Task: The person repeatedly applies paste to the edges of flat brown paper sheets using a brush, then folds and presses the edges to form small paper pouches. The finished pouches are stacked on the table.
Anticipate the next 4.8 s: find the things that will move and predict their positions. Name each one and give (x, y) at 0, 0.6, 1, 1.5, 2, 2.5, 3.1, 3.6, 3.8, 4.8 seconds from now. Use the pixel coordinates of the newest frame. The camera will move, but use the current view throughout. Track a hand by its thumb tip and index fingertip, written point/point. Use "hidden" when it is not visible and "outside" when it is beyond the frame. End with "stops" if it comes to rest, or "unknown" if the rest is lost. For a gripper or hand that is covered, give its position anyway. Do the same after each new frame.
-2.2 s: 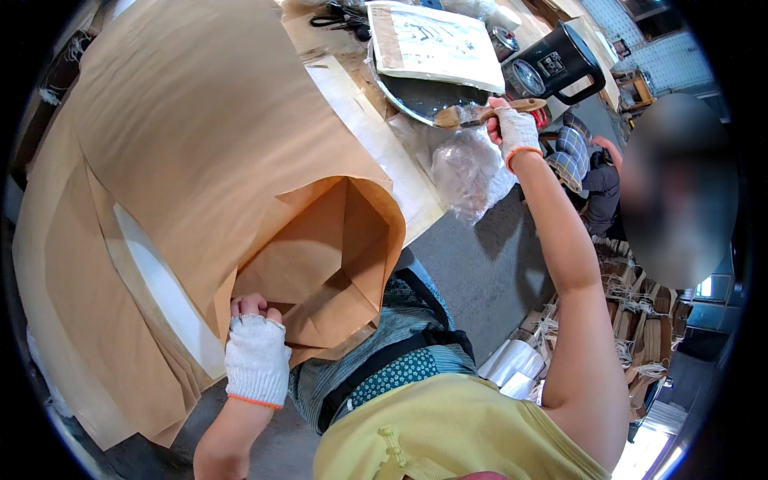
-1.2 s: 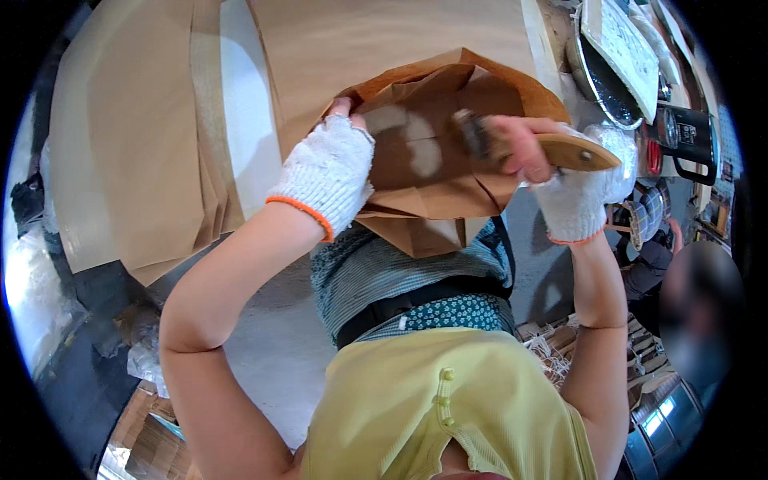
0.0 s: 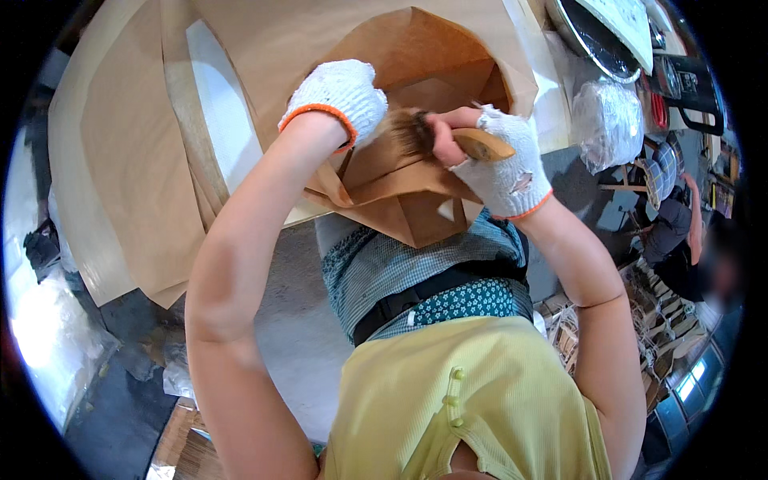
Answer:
wooden-handled paste brush: (450, 138) (528, 22) (420, 60) (431, 80) (430, 179) (484, 204) (521, 100) (399, 82) (372, 71) (621, 107)
large brown paper bag: (378, 66) (373, 50) (359, 62) (364, 53) (369, 56) (388, 68) (371, 47) (358, 32) (364, 30) (367, 49)
left hand: (369, 92)/(354, 93) (365, 90)/(355, 79) (369, 141)/(293, 105) (422, 136)/(360, 82) (335, 93)/(315, 49) (335, 94)/(325, 62) (351, 130)/(329, 93) (344, 134)/(322, 100) (350, 131)/(325, 90) (323, 137)/(323, 115)
right hand: (439, 149)/(438, 133) (554, 34)/(532, 14) (438, 46)/(412, 47) (458, 72)/(429, 58) (443, 192)/(418, 181) (484, 224)/(479, 209) (509, 90)/(516, 110) (384, 74)/(390, 77) (371, 77)/(368, 66) (487, 84)/(469, 62)

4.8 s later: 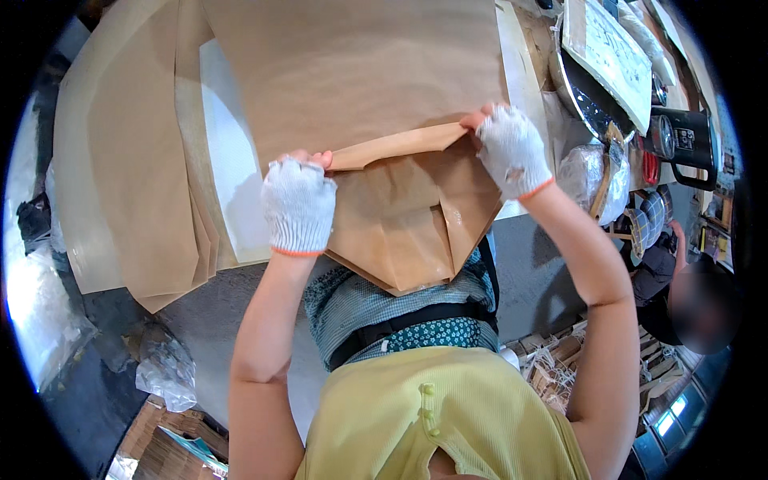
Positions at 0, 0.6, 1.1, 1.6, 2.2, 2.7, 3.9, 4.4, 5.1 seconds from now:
large brown paper bag: (372, 96) (382, 112) (384, 122) (374, 106) (370, 100) (365, 83) (365, 75) (372, 81) (359, 37)
left hand: (320, 177)/(322, 157) (338, 245)/(363, 226) (329, 248)/(356, 230) (363, 203)/(354, 184) (427, 198)/(426, 149) (354, 168)/(347, 145) (354, 166)/(349, 138) (354, 167)/(349, 140) (386, 192)/(409, 160)
right hand: (481, 141)/(468, 118) (489, 235)/(474, 225) (489, 234)/(475, 226) (452, 165)/(465, 161) (434, 140)/(442, 129) (475, 130)/(470, 105) (486, 94)/(479, 99) (482, 109)/(479, 116) (549, 115)/(551, 100)

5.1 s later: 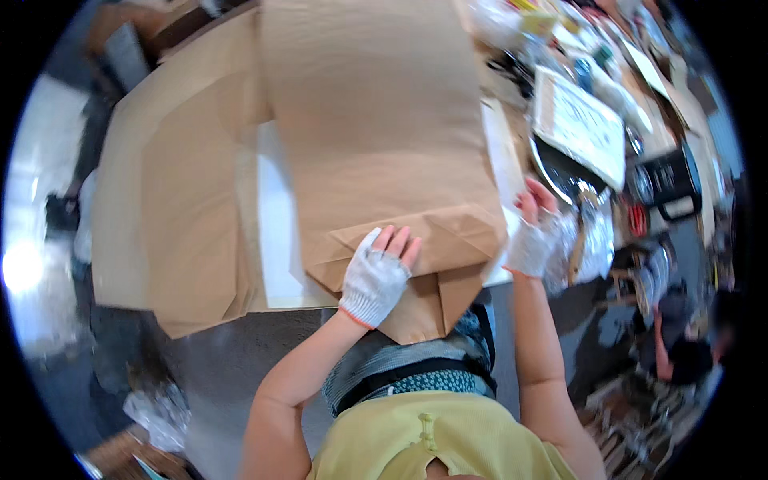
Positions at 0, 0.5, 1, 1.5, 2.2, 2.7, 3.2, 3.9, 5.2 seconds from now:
wooden-handled paste brush: (582, 234) (582, 234) (582, 234) (582, 234) (582, 234) (582, 234) (582, 234) (582, 234) (601, 206)
large brown paper bag: (384, 138) (162, 176) (196, 210) stops
large brown paper bag: hidden (365, 137) (365, 137) (385, 189) (380, 175) (385, 181) (391, 206) (389, 182) (419, 142)
left hand: (398, 263)/(417, 237) (147, 272)/(151, 264) (168, 291)/(145, 311) (398, 294)/(400, 245) (383, 227)/(361, 194) (355, 191)/(349, 185) (351, 288)/(364, 250) (378, 269)/(376, 251) (361, 273)/(363, 264)
right hand: (527, 194)/(529, 182) (543, 200)/(540, 191) (508, 209)/(505, 183) (462, 275)/(437, 233) (445, 233)/(456, 233) (426, 285)/(415, 275) (484, 241)/(483, 230) (451, 278)/(461, 271) (609, 191)/(602, 202)

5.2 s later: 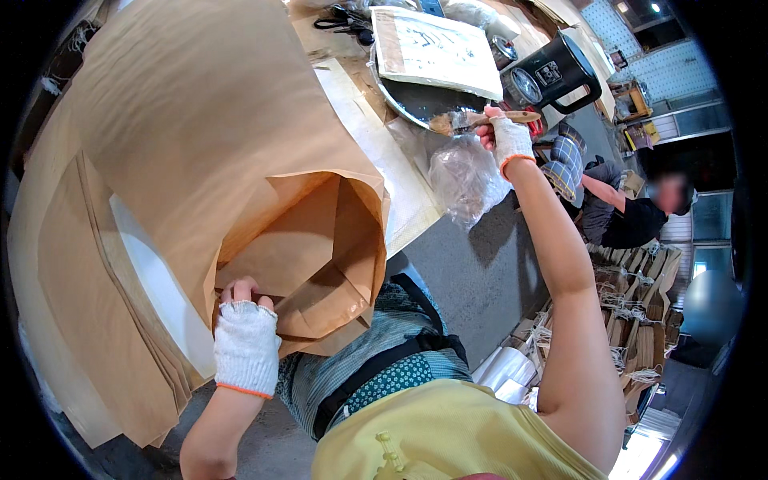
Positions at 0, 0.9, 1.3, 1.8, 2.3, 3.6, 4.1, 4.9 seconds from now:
wooden-handled paste brush: (482, 120) (339, 240) (378, 180) (373, 204) (370, 241) (285, 206) (345, 318) (365, 307)
large brown paper bag: (240, 150) (250, 216) (243, 214) (239, 205) (246, 209) (240, 216) (246, 214) (251, 209)
left hand: (259, 308)/(256, 297) (253, 308)/(231, 273) (254, 319)/(251, 292) (262, 252)/(252, 253) (249, 239)/(240, 242) (257, 274)/(209, 245) (233, 247)/(206, 213) (230, 247)/(215, 226)
right hand: (486, 103)/(482, 116) (323, 249)/(314, 238) (363, 175)/(353, 173) (351, 212)/(347, 204) (359, 249)/(364, 245) (312, 196)/(293, 198) (363, 323)/(343, 323) (376, 303)/(362, 302)

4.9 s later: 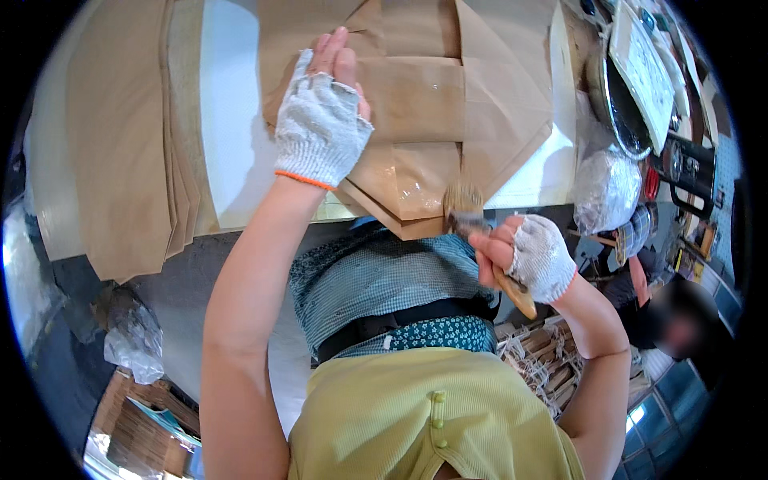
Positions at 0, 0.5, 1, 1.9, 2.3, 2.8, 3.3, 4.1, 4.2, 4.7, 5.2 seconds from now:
wooden-handled paste brush: (486, 246) (473, 257) (521, 113) (641, 171) (628, 183) stops
large brown paper bag: (408, 60) (392, 62) (404, 43) (414, 10) (406, 19) (406, 33) (406, 34) (400, 36) (399, 35) (410, 44) (410, 52)
left hand: (350, 86)/(350, 52) (348, 87)/(342, 50) (351, 136)/(351, 89) (341, 140)/(340, 96) (335, 137)/(335, 91) (336, 139)/(335, 94) (339, 139)/(336, 92) (340, 126)/(332, 87) (337, 111)/(326, 72) (327, 158)/(350, 128) (343, 219)/(371, 193)
right hand: (487, 245)/(483, 237) (467, 259)/(460, 252) (515, 94)/(504, 103) (620, 174)/(634, 152) (558, 136)/(556, 122) (554, 176)/(548, 172) (518, 171)/(504, 139) (514, 147)/(509, 112) (505, 110)/(503, 79) (508, 146)/(500, 112) (496, 221)/(487, 207)

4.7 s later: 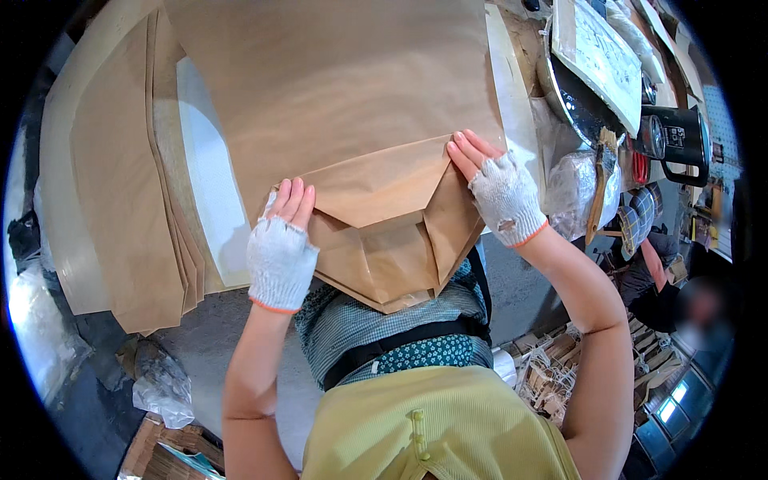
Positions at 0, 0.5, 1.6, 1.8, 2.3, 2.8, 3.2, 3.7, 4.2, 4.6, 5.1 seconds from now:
large brown paper bag: (354, 102) (347, 118) (350, 109) (352, 104) (199, 78) (109, 219) (110, 188) stops
large brown paper bag: hidden hidden hidden hidden (397, 146) (397, 146) (354, 83) (355, 107) (331, 84) (337, 87) (360, 118)
left hand: (304, 218)/(317, 190) (325, 269)/(343, 245) (357, 220)/(337, 168) (322, 234)/(310, 187) (170, 195)/(167, 183) (134, 302)/(138, 303) (309, 177)/(300, 139) (333, 253)/(318, 192) (344, 166)/(310, 129) (312, 136)/(307, 140) (310, 239)/(316, 209)
right hand: (471, 174)/(455, 144) (470, 249)/(457, 238) (372, 200)/(363, 171) (436, 195)/(438, 140) (555, 134)/(568, 162) (519, 128)/(530, 148) (449, 153)/(436, 118) (440, 219)/(431, 159) (432, 176)/(456, 192) (408, 190)/(394, 178) (465, 201)/(460, 184)

